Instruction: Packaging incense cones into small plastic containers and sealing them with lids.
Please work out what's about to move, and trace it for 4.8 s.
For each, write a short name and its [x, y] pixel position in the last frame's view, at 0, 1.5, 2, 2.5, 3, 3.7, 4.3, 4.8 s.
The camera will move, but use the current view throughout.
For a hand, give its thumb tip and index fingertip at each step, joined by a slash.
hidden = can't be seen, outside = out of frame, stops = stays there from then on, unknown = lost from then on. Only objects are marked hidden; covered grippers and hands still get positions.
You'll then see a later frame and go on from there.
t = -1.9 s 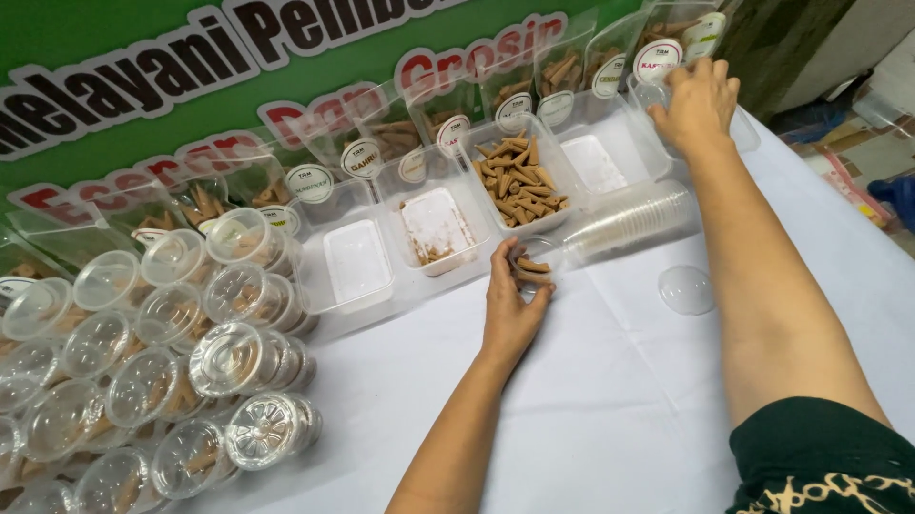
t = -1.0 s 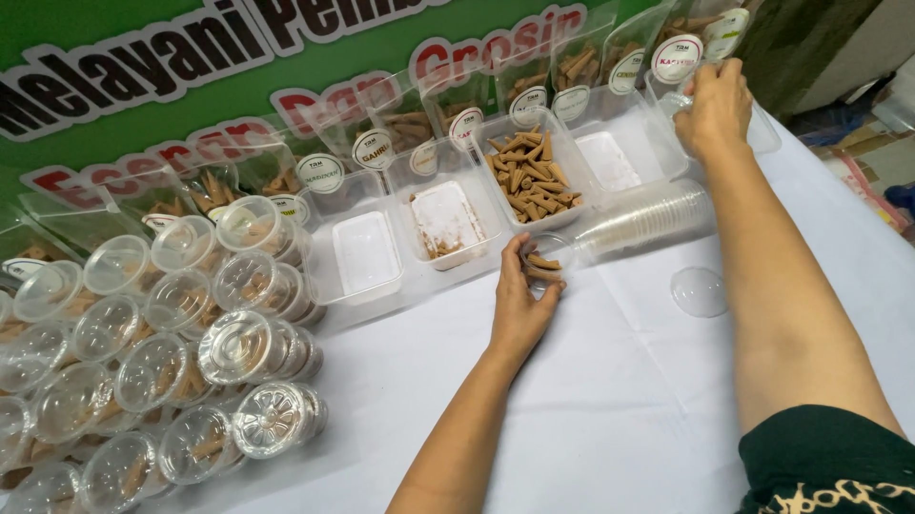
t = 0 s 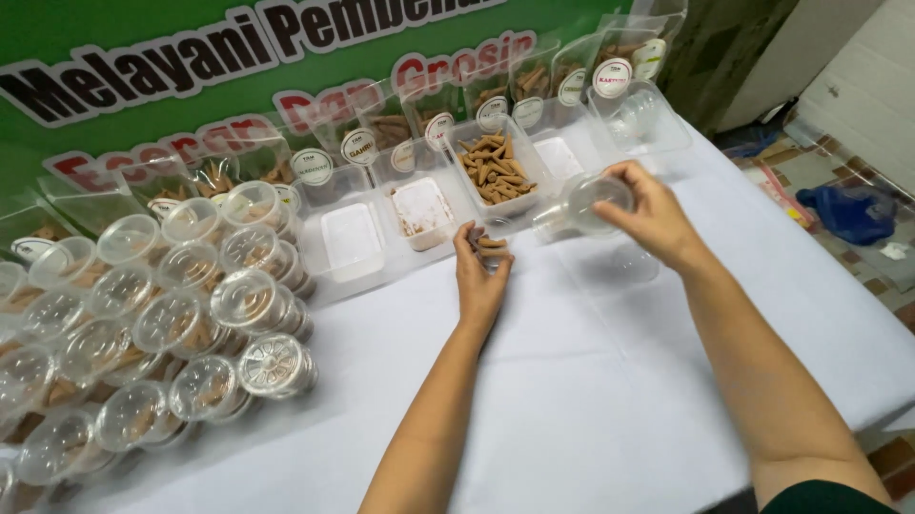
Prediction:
small clear plastic cup with incense cones: [492, 246] [461, 302] [468, 305] [467, 303] [483, 307] [492, 311] [470, 313] [437, 302]
stack of clear plastic lids: [598, 203] [531, 297] stops
round clear plastic lid: hidden [511, 255] [480, 290] [507, 270] [491, 300] [497, 298] [472, 302] [436, 294]
left hand: [511, 260]/[473, 223] [477, 321]/[438, 278] [487, 322]/[438, 273] [488, 322]/[444, 274] [495, 323]/[458, 276] [503, 331]/[488, 303] [467, 308]/[462, 297] [423, 296]/[411, 278]
right hand: [594, 207]/[601, 181] [529, 265]/[523, 242] [501, 284]/[504, 246] [523, 267]/[520, 265] [500, 294]/[512, 299] [509, 290]/[518, 284] [493, 293]/[496, 283] [459, 287]/[457, 285]

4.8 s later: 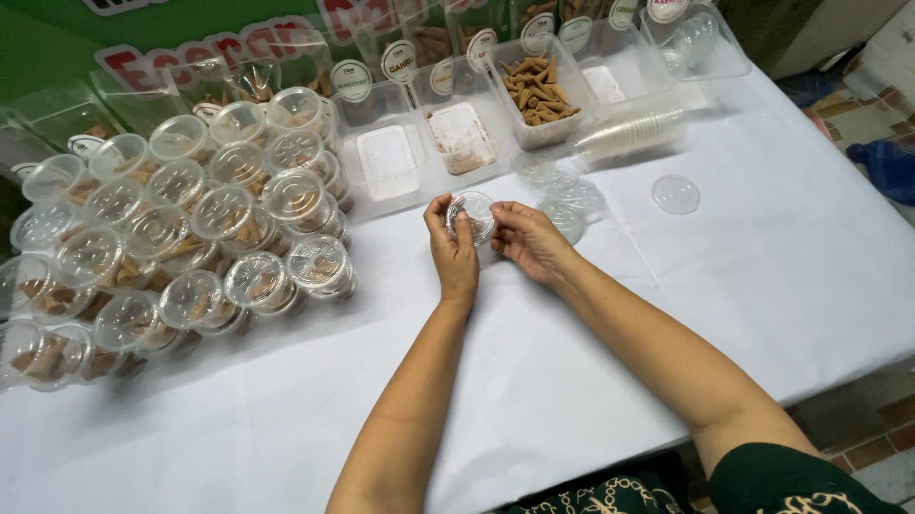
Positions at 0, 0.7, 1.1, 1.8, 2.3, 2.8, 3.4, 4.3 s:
small clear plastic cup with incense cones: [472, 223] [474, 226] [476, 226] [490, 218] [495, 223] [495, 224] [493, 224] [487, 214]
round clear plastic lid: [470, 216] [475, 218] [477, 218] [493, 205] [526, 181] [501, 199] [493, 209] [488, 200]
left hand: [458, 216]/[447, 197] [484, 215]/[463, 200] [490, 218]/[475, 198] [476, 212]/[487, 186] [505, 233]/[488, 190] [501, 229]/[480, 186] [492, 226]/[476, 189] [490, 220]/[469, 202]
right hand: [493, 210]/[491, 210] [492, 218]/[496, 203] [491, 223]/[490, 199] [492, 224]/[488, 183] [535, 188]/[522, 167] [514, 205]/[499, 183] [499, 225]/[480, 205] [512, 207]/[492, 191]

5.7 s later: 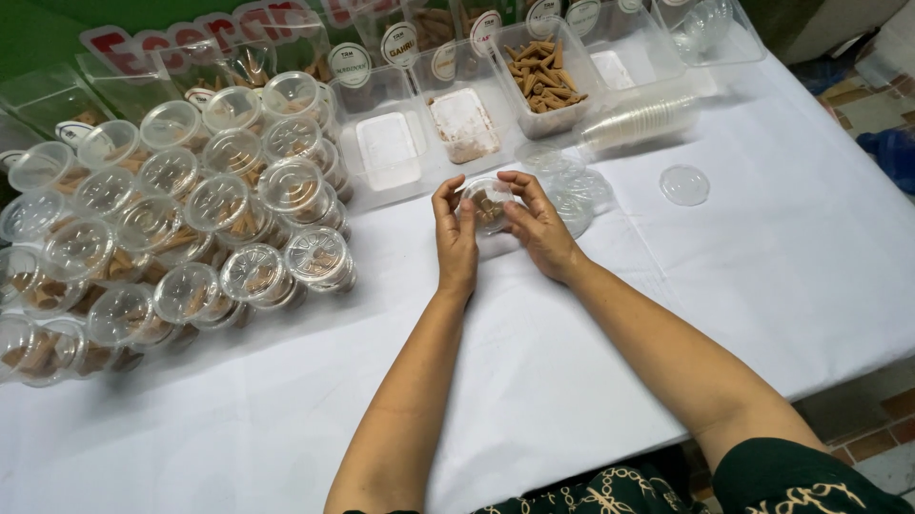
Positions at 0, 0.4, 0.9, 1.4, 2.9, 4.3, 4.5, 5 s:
small clear plastic cup with incense cones: [488, 208] [488, 205] [489, 218] [493, 224] [500, 224] [510, 222] [502, 229] [502, 229]
round clear plastic lid: [488, 200] [488, 196] [489, 210] [493, 218] [500, 217] [510, 216] [502, 222] [502, 222]
left hand: [464, 199]/[459, 179] [462, 198]/[464, 178] [463, 203]/[475, 187] [470, 201]/[479, 196] [482, 204]/[484, 201] [499, 212]/[488, 201] [489, 206]/[493, 199] [496, 206]/[499, 204]
right hand: [504, 201]/[500, 174] [491, 215]/[498, 167] [502, 205]/[491, 182] [506, 201]/[493, 188] [510, 196]/[510, 191] [527, 187]/[520, 189] [506, 204]/[506, 202] [505, 202]/[502, 194]

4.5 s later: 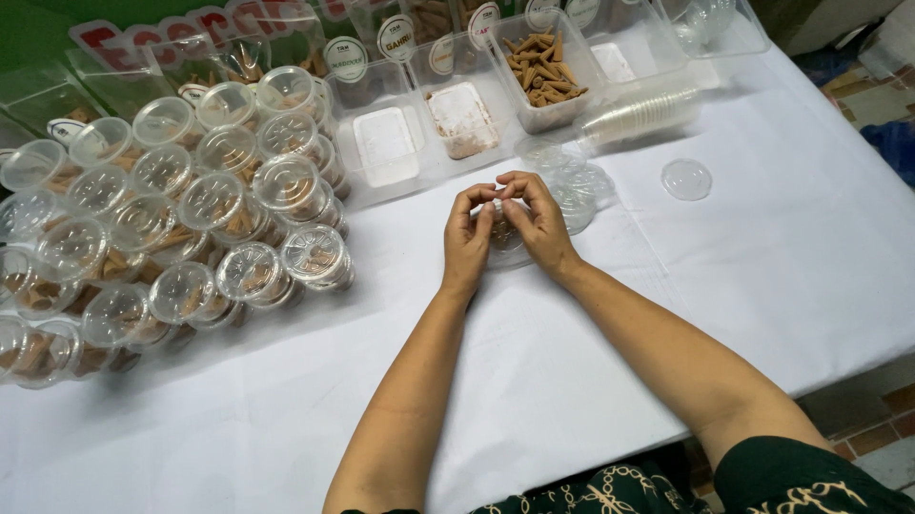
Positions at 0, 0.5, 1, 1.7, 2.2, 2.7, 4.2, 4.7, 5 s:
right hand: [506, 200]/[506, 199] [505, 198]/[503, 190] [507, 197]/[506, 195] [525, 184]/[519, 187] [519, 188]/[514, 187] [512, 194]/[508, 194] stops

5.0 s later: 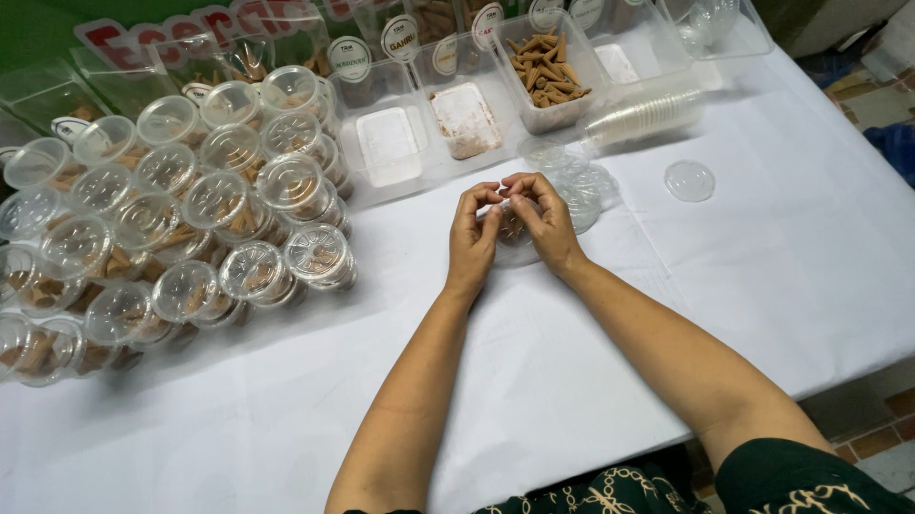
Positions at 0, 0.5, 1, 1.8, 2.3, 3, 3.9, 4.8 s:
small clear plastic cup with incense cones: [510, 224] [510, 225] [511, 224] [515, 221] [515, 221] [496, 208] [474, 196] [113, 301]
round clear plastic lid: [510, 217] [510, 218] [511, 217] [515, 215] [515, 216] [496, 202] [473, 190] [109, 293]
left hand: [498, 206]/[499, 202] [493, 204]/[498, 201] [497, 205]/[501, 201] [503, 208]/[502, 198] [505, 207]/[504, 201] [473, 199]/[469, 189] [463, 211]/[444, 197] [111, 354]/[77, 334]
right hand: [511, 197]/[510, 197] [512, 197]/[510, 197] [512, 199]/[510, 197] [519, 192]/[514, 193] [521, 191]/[517, 190] [521, 191]/[514, 179] [507, 187]/[492, 178] [148, 265]/[134, 262]

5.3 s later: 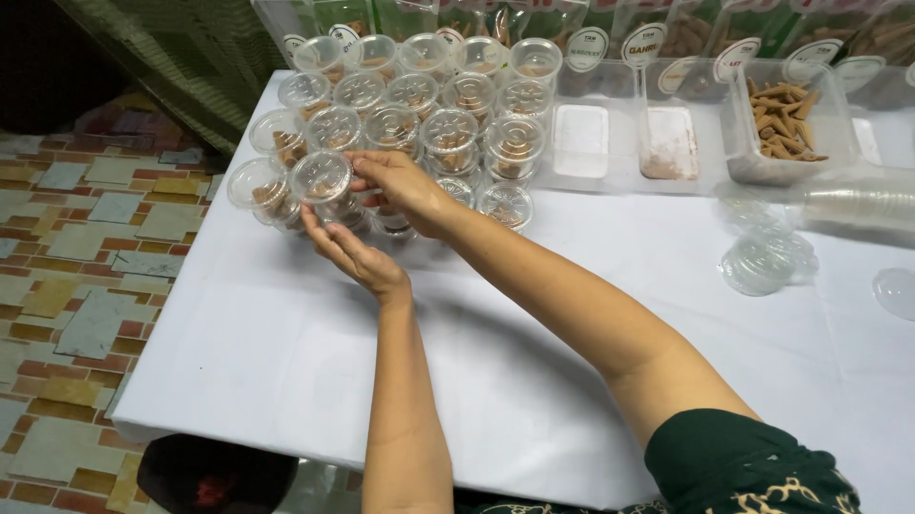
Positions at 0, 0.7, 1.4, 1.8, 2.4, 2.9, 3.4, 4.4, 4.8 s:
empty small clear plastic cup: hidden hidden hidden [827, 196] [842, 194] [828, 193] [756, 192] stops
brown incense cone: hidden hidden hidden hidden hidden hidden hidden [789, 103] [759, 171]
left hand: [325, 227]/[302, 208] [352, 230]/[316, 219] [668, 278]/[685, 258] [803, 230]/[826, 197] [798, 224]/[845, 174] [811, 214]/[837, 159] [752, 205]/[751, 159] [757, 212]/[756, 161] [756, 208]/[753, 153]
right hand: [355, 161]/[344, 157] [419, 177]/[395, 164] [896, 216]/[895, 184] [858, 217]/[873, 183] [867, 217]/[865, 194] [858, 220]/[860, 196] [866, 219]/[859, 201] [791, 109]/[789, 104] [774, 178]/[774, 170]

